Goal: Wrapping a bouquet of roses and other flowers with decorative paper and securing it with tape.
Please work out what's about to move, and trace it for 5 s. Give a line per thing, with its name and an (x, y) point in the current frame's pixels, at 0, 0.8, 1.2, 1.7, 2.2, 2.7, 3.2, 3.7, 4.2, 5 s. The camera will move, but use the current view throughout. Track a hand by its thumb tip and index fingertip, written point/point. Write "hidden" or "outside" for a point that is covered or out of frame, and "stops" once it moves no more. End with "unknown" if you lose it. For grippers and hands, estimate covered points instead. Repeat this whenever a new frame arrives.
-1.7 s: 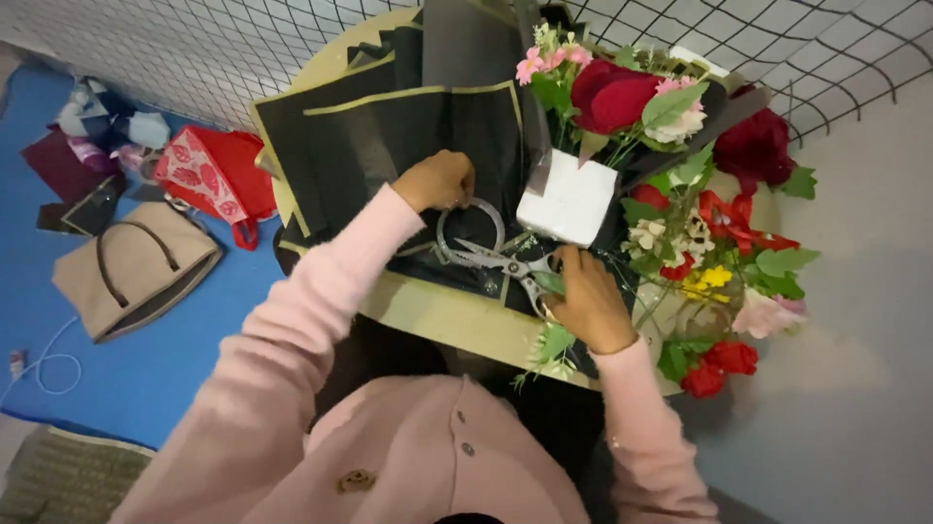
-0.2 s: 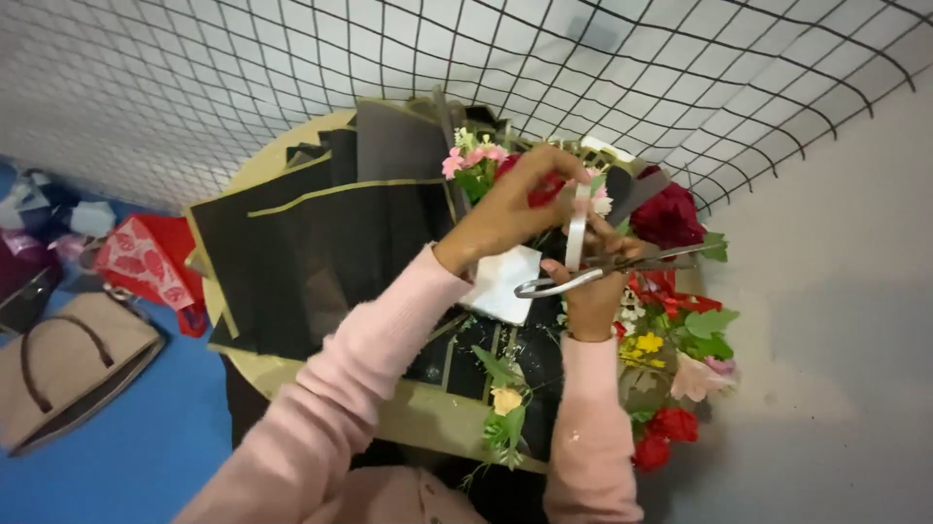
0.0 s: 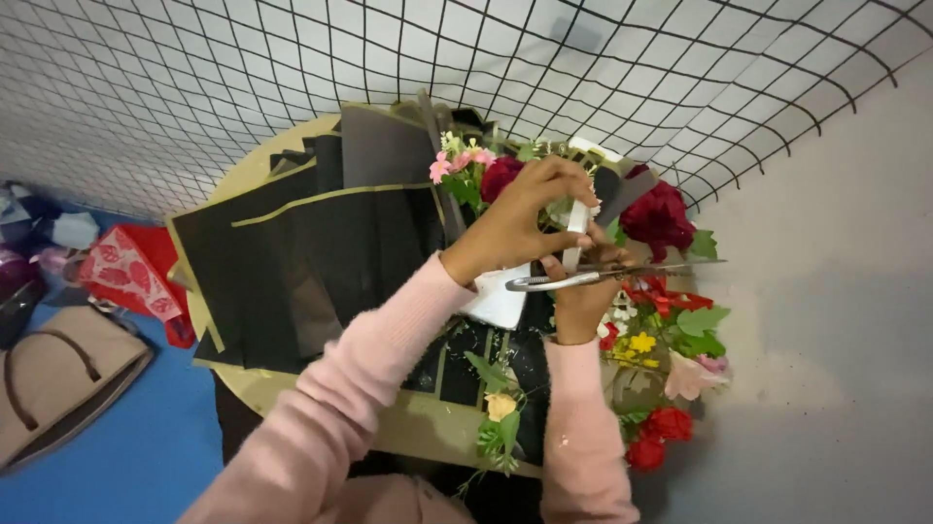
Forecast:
metal scissors: (601, 272) (580, 287) (577, 280) (579, 266) (612, 304) (610, 323) (606, 317) (603, 318) (616, 326) (603, 332)
roll of tape: (576, 236) (549, 249) (527, 264) (535, 270) (535, 318) (515, 323) (502, 318) (505, 325) (506, 319) (510, 326)
left hand: (592, 246)/(596, 205) (557, 219)/(557, 209) (540, 223)/(543, 217) (539, 228)/(532, 221) (559, 225)/(544, 252) (577, 252)/(545, 278) (581, 250)/(552, 276) (536, 299)/(589, 229) (534, 279)/(573, 227) (549, 300)/(589, 223)
right hand: (543, 253)/(589, 249) (509, 267)/(582, 246) (496, 293)/(560, 251) (532, 258)/(577, 245) (568, 345)/(591, 267) (593, 369)/(603, 302) (601, 364)/(603, 307) (598, 358)/(595, 309) (601, 378)/(609, 316) (588, 370)/(598, 323)

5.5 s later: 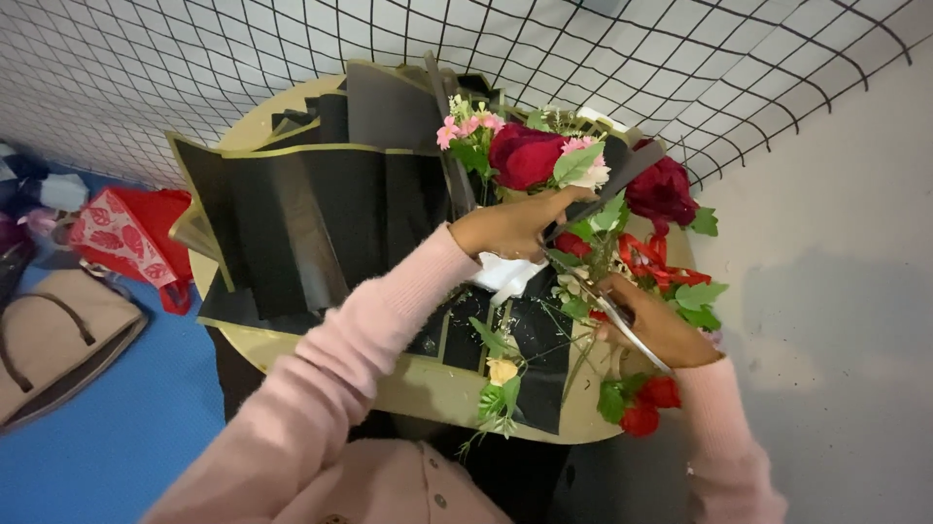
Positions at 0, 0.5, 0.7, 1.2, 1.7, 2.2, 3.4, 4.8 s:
metal scissors: (602, 303) (587, 303) (589, 301) (594, 313) (595, 280) (560, 302) stops
roll of tape: (515, 282) (513, 285) (515, 285) (516, 302) (470, 331) stops
left hand: (540, 266)/(592, 198) (543, 257)/(592, 203) (547, 248)/(590, 189) (567, 216)/(586, 156) (439, 145)/(471, 123) (463, 177)/(512, 178) (477, 176)/(512, 185) (493, 185)/(505, 186)
right hand: (586, 334)/(593, 295) (563, 332)/(590, 298) (564, 328)/(591, 305) (580, 341)/(599, 313) (586, 295)/(602, 280) (545, 207)/(539, 194) (564, 220)/(560, 227) (449, 215)/(482, 173)

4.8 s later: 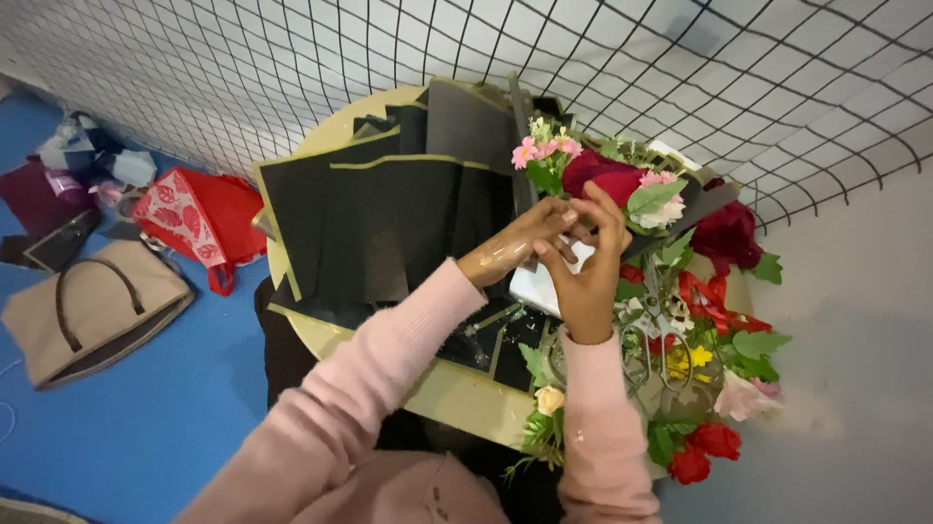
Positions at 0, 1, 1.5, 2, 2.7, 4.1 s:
left hand: (576, 210)/(581, 212) (559, 198)/(574, 208) (567, 214)/(581, 224) (578, 224)/(586, 234) (581, 224)/(587, 236) (557, 196)/(573, 198)
right hand: (535, 236)/(574, 198) (594, 238)/(595, 238) (589, 248)/(591, 248) (565, 240)/(565, 241) (557, 233)/(590, 206) (575, 252)/(581, 251)

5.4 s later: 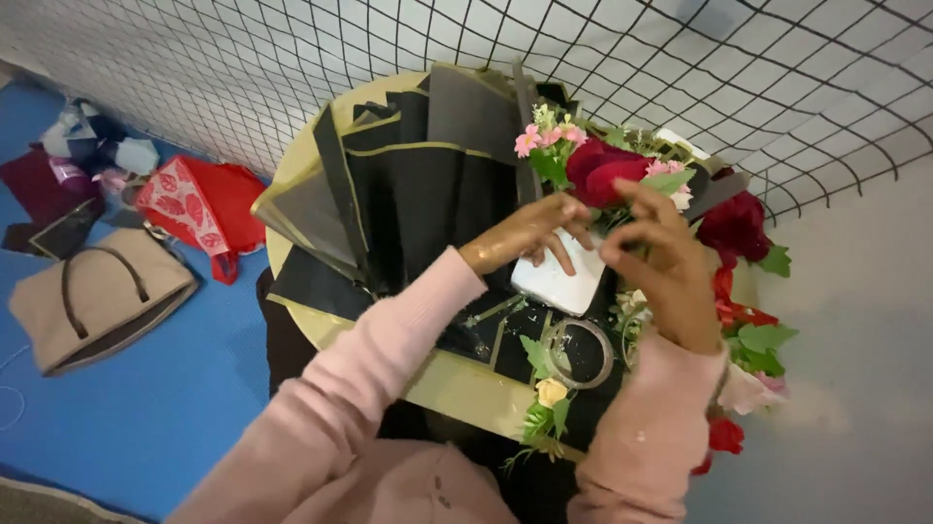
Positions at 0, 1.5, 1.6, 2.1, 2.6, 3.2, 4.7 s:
pleated black gold-edged paper: (433, 211) (433, 211) (433, 211) (433, 211) (433, 211) (407, 237) (732, 188)
left hand: (574, 204)/(588, 214) (582, 219)/(595, 223) (582, 217)/(596, 219) (512, 161)/(531, 165) (440, 168)/(438, 160) (395, 194)/(363, 172) (642, 94)/(671, 130)
right hand: (599, 251)/(603, 251) (575, 218)/(595, 183) (586, 217)/(608, 183) (700, 238)/(672, 265) (483, 232)/(485, 219) (459, 232)/(507, 188) (694, 202)/(707, 165)

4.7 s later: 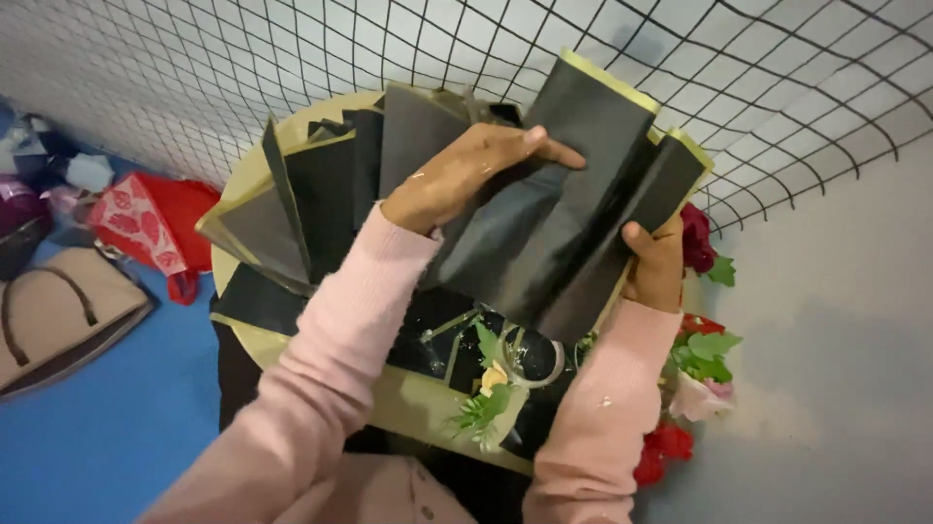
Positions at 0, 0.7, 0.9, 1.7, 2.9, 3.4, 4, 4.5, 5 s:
pleated black gold-edged paper: (576, 204) (630, 199) (633, 197) (560, 225) (510, 226) (505, 225) (515, 223) stops
left hand: (547, 115)/(584, 149) (560, 203)/(593, 186) (584, 224)/(628, 129) (506, 227)/(533, 224) (517, 245)/(519, 255) (520, 254)/(516, 252) (523, 267)/(530, 260) (534, 291)/(535, 264) (534, 292)/(535, 263)
right hand: (621, 218)/(633, 182) (607, 193)/(740, 167) (604, 181)/(750, 184) (557, 243)/(605, 199) (535, 239)/(555, 239) (534, 246)/(530, 228) (565, 256)/(574, 247) (546, 261)/(549, 250) (551, 262)/(548, 251)

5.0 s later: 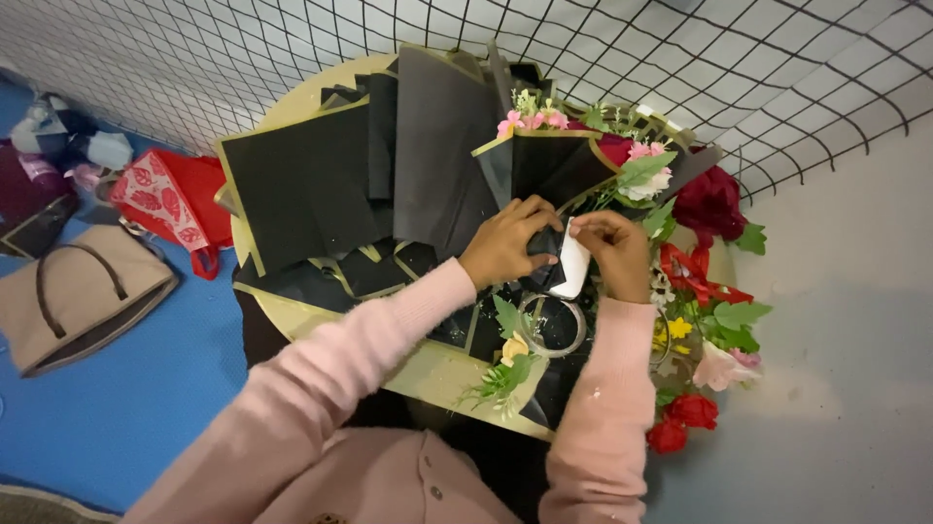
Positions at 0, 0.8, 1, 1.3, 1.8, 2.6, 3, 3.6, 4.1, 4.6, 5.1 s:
left hand: (556, 262)/(556, 232) (559, 260)/(557, 229) (558, 261)/(555, 230) (559, 259)/(559, 228) (556, 260)/(561, 224) (557, 261)/(559, 214) (554, 259)/(556, 213) (546, 230)/(557, 214) (537, 248)/(557, 210) stops
right hand: (573, 230)/(570, 219) (566, 243)/(575, 222) (571, 237)/(595, 204) (574, 220)/(596, 205) (566, 243)/(595, 211) (557, 247)/(549, 233) (549, 269)/(548, 252) (569, 266)/(570, 261) (561, 230)/(560, 232) (554, 226)/(560, 227) (555, 226)/(561, 223)

